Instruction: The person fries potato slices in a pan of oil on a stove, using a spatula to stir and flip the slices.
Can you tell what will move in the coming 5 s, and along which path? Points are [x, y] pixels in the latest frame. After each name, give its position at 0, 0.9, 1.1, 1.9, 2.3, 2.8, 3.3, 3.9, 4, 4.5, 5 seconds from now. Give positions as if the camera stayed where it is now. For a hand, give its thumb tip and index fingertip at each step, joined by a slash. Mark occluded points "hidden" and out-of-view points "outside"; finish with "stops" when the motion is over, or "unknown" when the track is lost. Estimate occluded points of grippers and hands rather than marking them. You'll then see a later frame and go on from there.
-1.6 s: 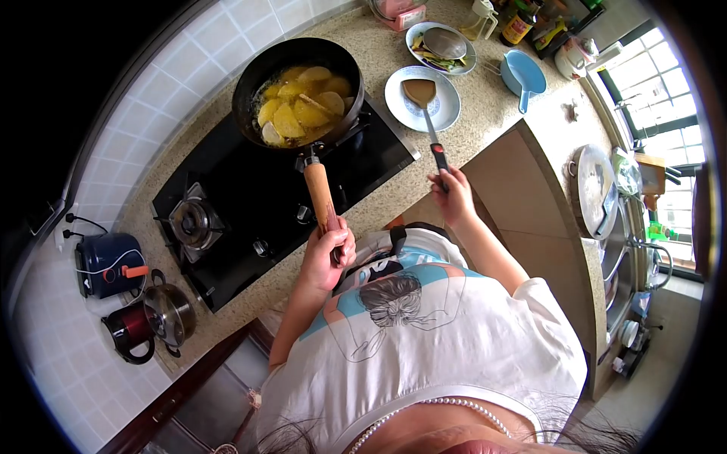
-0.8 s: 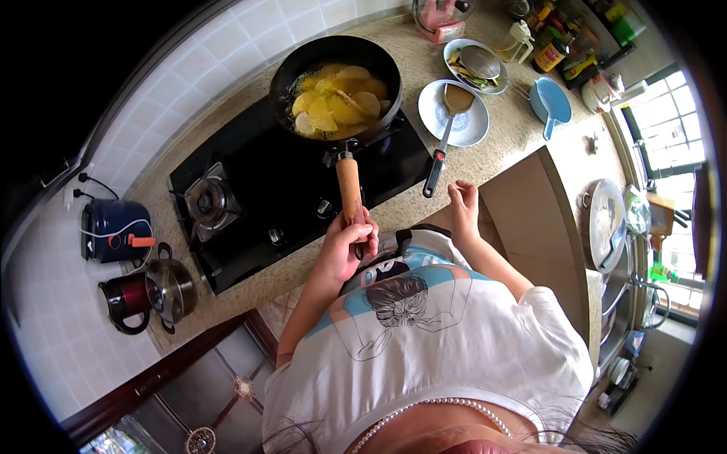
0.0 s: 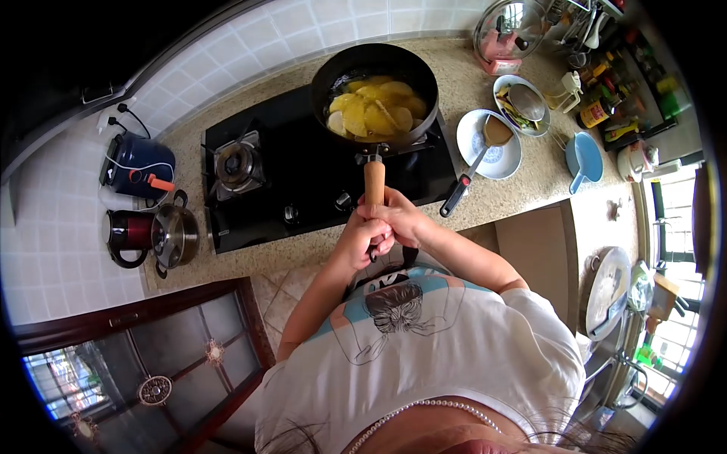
black frying pan with wooden handle: [375, 100] [389, 99] [378, 101] [381, 100] [370, 103] [381, 98] [385, 95] [388, 94] [389, 94] [384, 94] [380, 95]
metal spatula with black and red handle: [475, 162] [475, 162] [475, 162] [475, 162] [475, 162] [475, 162] [475, 162] [476, 161] [476, 161] [511, 117] [443, 128]
right hand: [361, 208]/[362, 201] [372, 209]/[371, 201] [365, 214]/[365, 205] [371, 206]/[370, 199] [366, 212]/[365, 207] [370, 204]/[369, 198] [386, 192]/[381, 193] [457, 189]/[446, 197] [457, 188]/[449, 196] [521, 176]/[518, 180] [507, 157]/[513, 153]

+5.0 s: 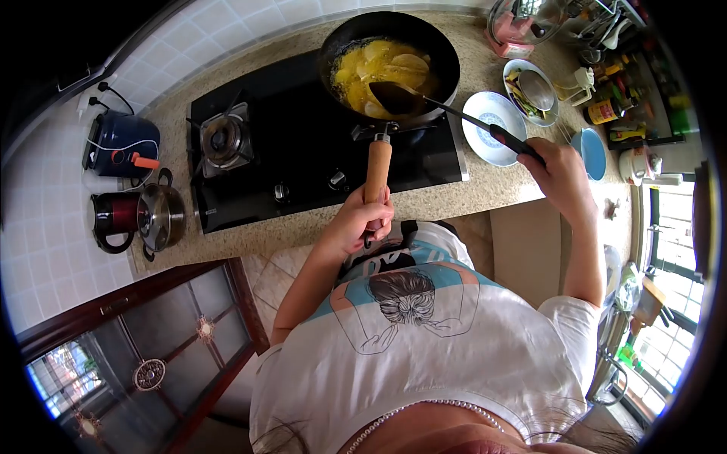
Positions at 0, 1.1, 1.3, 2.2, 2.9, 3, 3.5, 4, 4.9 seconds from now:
metal spatula with black and red handle: [454, 113] [448, 104] [451, 103] [447, 101] [443, 109] [435, 107] [440, 96] [446, 106] [435, 110]
batch of yellow potato slices: [382, 75] [387, 69] [391, 67] stops
right hand: [524, 157]/[530, 152] [502, 139]/[509, 135] [511, 136]/[514, 131] [509, 134]/[512, 145] [502, 144]/[507, 140] [498, 142]/[502, 138] [500, 132]/[503, 124] [510, 146]/[510, 139] [497, 147]/[504, 143]

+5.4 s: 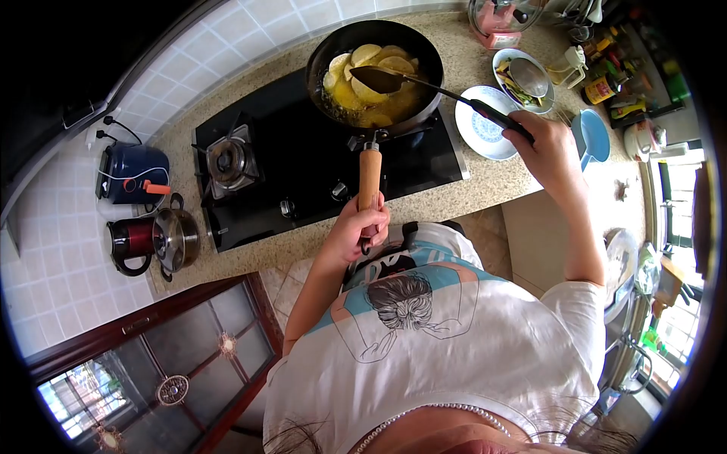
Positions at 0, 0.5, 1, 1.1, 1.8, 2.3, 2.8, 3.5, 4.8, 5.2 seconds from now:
metal spatula with black and red handle: [445, 93] [443, 68] [413, 59] [410, 62] [391, 78] [416, 57] [430, 74] [441, 95] [418, 101] [392, 103]
batch of yellow potato slices: [371, 79] [372, 81] [369, 82] [368, 83] [368, 92] [371, 89] [372, 90] [366, 99] [373, 91] [377, 87]
right hand: [509, 135]/[511, 122] [499, 121]/[499, 102] [465, 91]/[455, 71] [467, 98]/[454, 76] [448, 107]/[446, 89] [462, 94]/[463, 79] [479, 113]/[483, 102] [505, 134]/[502, 112] [480, 139]/[480, 121] [443, 129]/[445, 120]

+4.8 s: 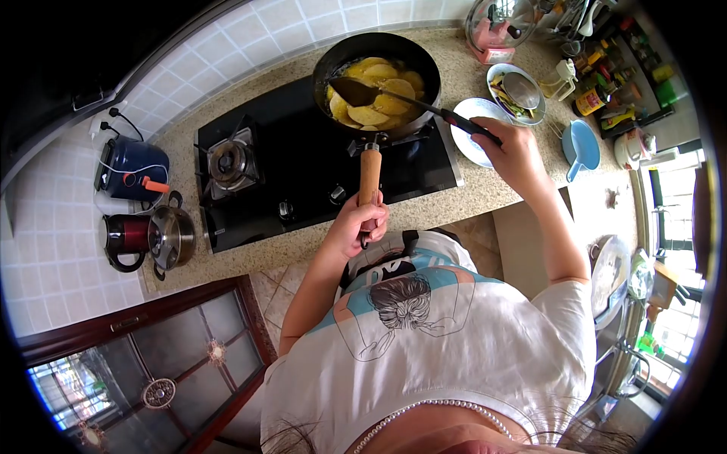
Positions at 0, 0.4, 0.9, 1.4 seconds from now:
metal spatula with black and red handle: [418, 103] [394, 106] [399, 72] [409, 88]
right hand: [474, 138]/[474, 122] [440, 130]/[442, 123] [445, 105]/[448, 95] [460, 119]/[461, 108]

